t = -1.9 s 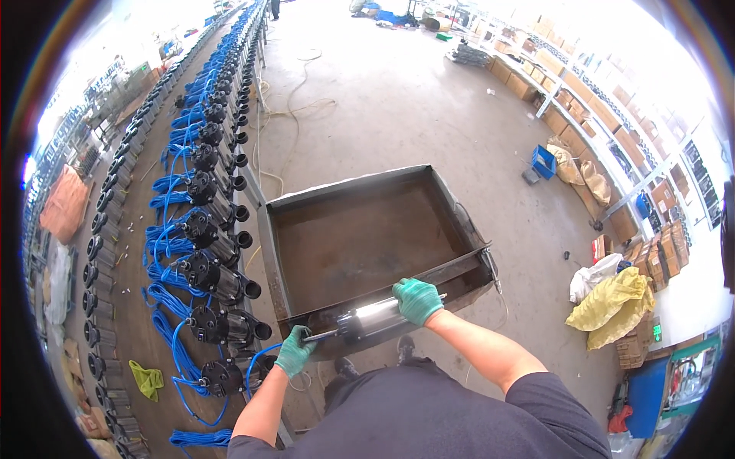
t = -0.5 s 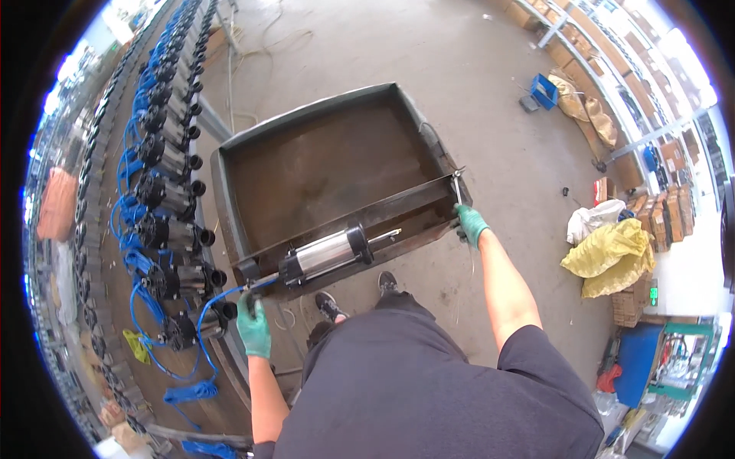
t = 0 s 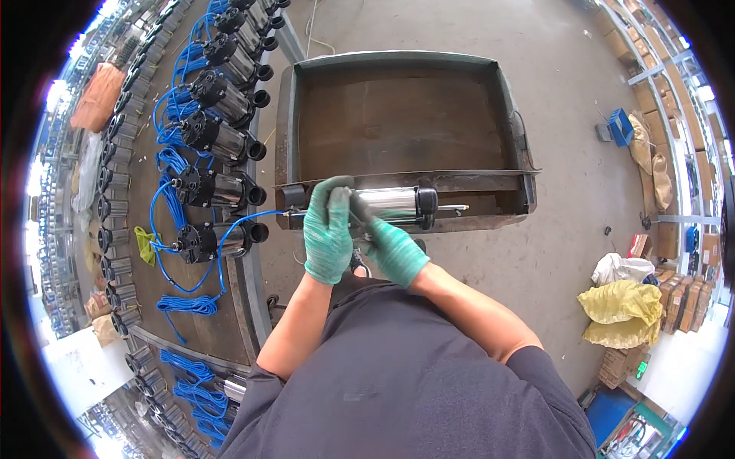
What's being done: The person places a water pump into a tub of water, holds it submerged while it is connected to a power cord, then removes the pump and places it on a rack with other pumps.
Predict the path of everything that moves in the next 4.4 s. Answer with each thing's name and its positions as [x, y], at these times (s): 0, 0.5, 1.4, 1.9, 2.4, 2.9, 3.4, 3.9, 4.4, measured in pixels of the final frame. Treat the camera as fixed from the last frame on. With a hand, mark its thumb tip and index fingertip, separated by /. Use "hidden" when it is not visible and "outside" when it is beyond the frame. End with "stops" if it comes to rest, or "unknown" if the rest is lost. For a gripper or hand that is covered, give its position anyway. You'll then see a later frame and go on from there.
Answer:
steel and black water pump with blue cord: [386, 207] [389, 210] [394, 213] [380, 209] [383, 206] [383, 206] [384, 210] [418, 178] [425, 138]
metal socket wrench: [359, 210] [280, 254] [280, 255] [281, 238] [503, 203] [530, 200] [520, 202] stops
left hand: [338, 193]/[345, 180] [272, 204]/[282, 213] [288, 201]/[296, 213] [266, 197]/[276, 202] [368, 196]/[366, 183] [245, 227]/[236, 213] [270, 223]/[268, 220] [282, 277]/[281, 267] [328, 154]/[323, 157]
right hand: [359, 245]/[359, 227] [411, 190]/[410, 181] [420, 188]/[414, 184] [401, 200]/[395, 187] [495, 236]/[503, 232] [523, 220]/[529, 218] [412, 203]/[416, 186] [475, 169]/[469, 167] [454, 129]/[457, 122]

